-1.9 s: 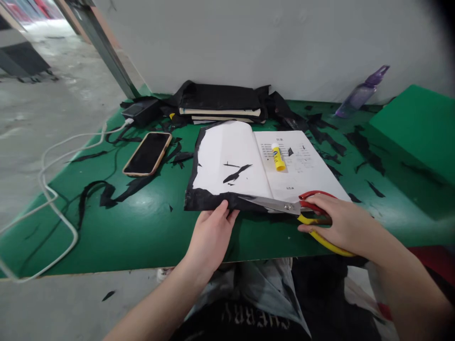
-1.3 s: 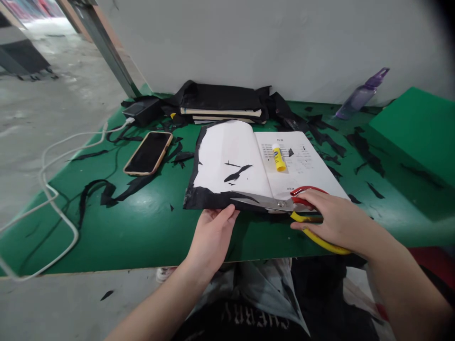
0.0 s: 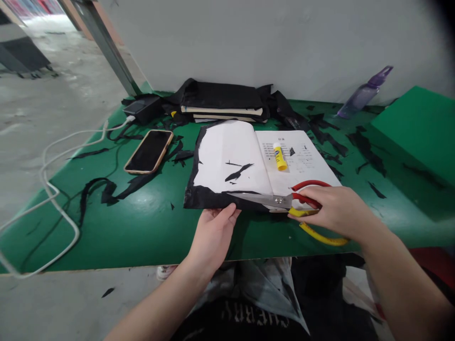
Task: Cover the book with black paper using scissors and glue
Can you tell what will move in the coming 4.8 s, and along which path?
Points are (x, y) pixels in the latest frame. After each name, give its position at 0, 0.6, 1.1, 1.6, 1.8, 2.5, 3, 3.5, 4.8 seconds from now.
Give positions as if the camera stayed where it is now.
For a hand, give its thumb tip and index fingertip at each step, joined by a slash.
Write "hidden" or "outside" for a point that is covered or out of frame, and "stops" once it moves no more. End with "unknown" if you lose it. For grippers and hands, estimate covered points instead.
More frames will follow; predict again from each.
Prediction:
scissors with red and yellow handles: (291, 202) (290, 200) (286, 197) (287, 198) (288, 198) (300, 182) (293, 198) (297, 196) (288, 178)
left hand: (234, 201)/(226, 185) (226, 199)/(224, 207) (226, 200)/(222, 207) (226, 199)/(223, 205) (227, 199)/(221, 207) (223, 200)/(220, 196) (224, 197)/(222, 190) (223, 198)/(222, 195) (223, 196)/(221, 202)
right hand: (292, 215)/(295, 199) (290, 215)/(296, 196) (288, 211)/(292, 194) (293, 210)/(294, 195) (294, 209)/(296, 197) (293, 195)/(301, 180) (289, 217)/(295, 193) (300, 215)/(294, 188) (299, 179)/(288, 167)

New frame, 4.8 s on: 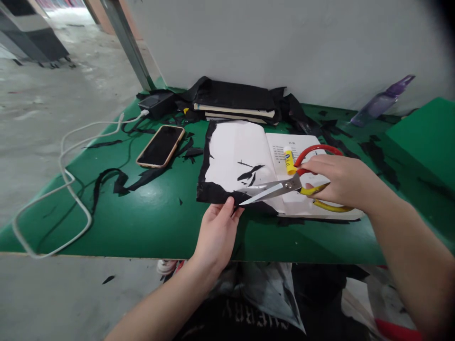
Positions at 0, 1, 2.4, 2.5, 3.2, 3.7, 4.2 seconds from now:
scissors with red and yellow handles: (299, 183) (296, 178) (298, 176) (299, 177) (290, 181) (289, 184) (289, 186)
left hand: (233, 196)/(231, 202) (235, 195)/(234, 200) (235, 195)/(234, 202) (235, 196)/(234, 203) (236, 197)/(236, 200) (238, 197)/(238, 198) (239, 197)/(240, 196)
right hand: (310, 185)/(300, 171) (305, 183)/(297, 165) (308, 179)/(300, 166) (308, 181)/(301, 167) (296, 185)/(291, 171) (297, 187)/(292, 178) (295, 189)/(292, 179)

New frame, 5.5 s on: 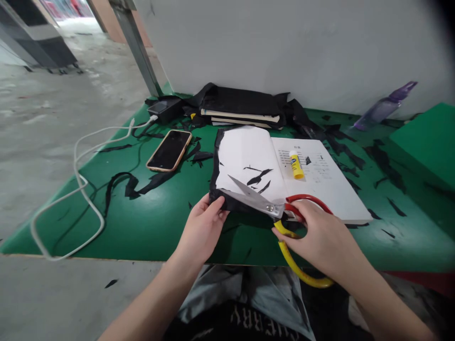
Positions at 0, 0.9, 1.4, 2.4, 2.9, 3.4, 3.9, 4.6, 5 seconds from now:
scissors with red and yellow handles: (282, 214) (281, 224) (281, 223) (294, 212) (297, 221) (304, 214) (296, 211) (292, 217) (282, 219)
right hand: (277, 228)/(290, 211) (286, 240)/(292, 221) (284, 238)/(291, 222) (287, 225)/(298, 218) (290, 243)/(303, 218) (303, 236)/(311, 204) (296, 233)/(305, 203) (288, 239)/(303, 212) (275, 240)/(295, 215)

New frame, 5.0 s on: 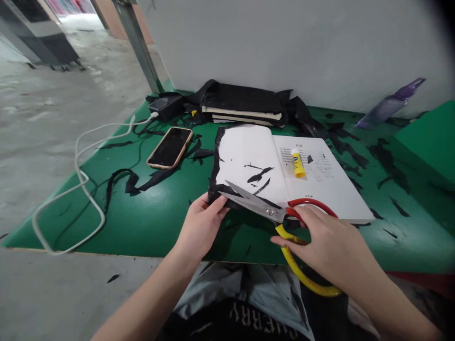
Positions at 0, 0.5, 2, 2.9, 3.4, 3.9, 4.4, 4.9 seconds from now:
scissors with red and yellow handles: (283, 217) (277, 218) (310, 203) (330, 154) (322, 161) (321, 161) (319, 162) (328, 165)
black paper scraps: (259, 177) (259, 177) (259, 177) (263, 180) (239, 165) (223, 155) hidden hidden
left hand: (228, 195)/(229, 188) (229, 196)/(230, 190) (225, 192)/(225, 188) (260, 234)/(272, 207) (243, 184)/(254, 163) (215, 148)/(220, 152) (228, 165)/(232, 156) (212, 149)/(215, 149)
right hand: (275, 239)/(295, 213) (269, 237)/(292, 224) (307, 215)/(322, 199) (315, 165)/(336, 154) (311, 170)/(328, 159) (311, 171)/(327, 159) (309, 171)/(325, 164) (319, 169)/(333, 168)

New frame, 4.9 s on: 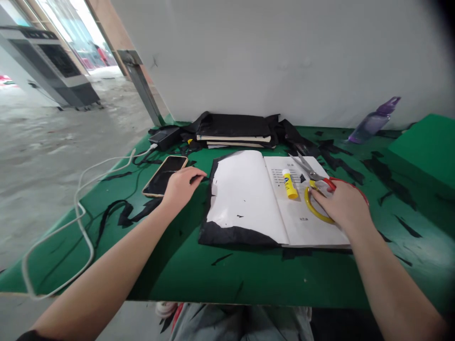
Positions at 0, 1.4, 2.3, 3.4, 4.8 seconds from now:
yellow glue stick: (290, 185) (287, 183) (294, 187) (284, 195) (284, 195)
left hand: (202, 177)/(206, 176) (221, 190)/(219, 190) (232, 206)/(237, 204) (252, 252)/(262, 217) (222, 196)/(223, 179)
right hand: (312, 189)/(326, 187) (285, 205)/(277, 197) (294, 194)/(300, 183) (251, 262)/(244, 248) (170, 278)/(194, 233)

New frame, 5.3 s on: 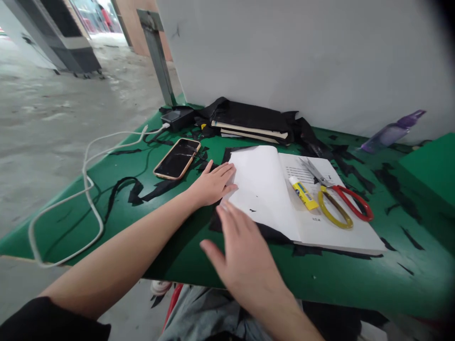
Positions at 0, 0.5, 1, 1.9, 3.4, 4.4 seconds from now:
yellow glue stick: (303, 193) (301, 188) (277, 192) (257, 214) (296, 177) (296, 181)
left hand: (236, 185)/(238, 168) (219, 170)/(225, 167) (236, 181)/(240, 171) (248, 220)/(260, 194) (251, 207)/(263, 197) (218, 169)/(219, 161)
right hand: (212, 235)/(222, 205) (300, 191)/(310, 195) (274, 205)/(268, 192) (263, 224)/(260, 215) (294, 176)/(294, 169) (341, 186)/(349, 187)

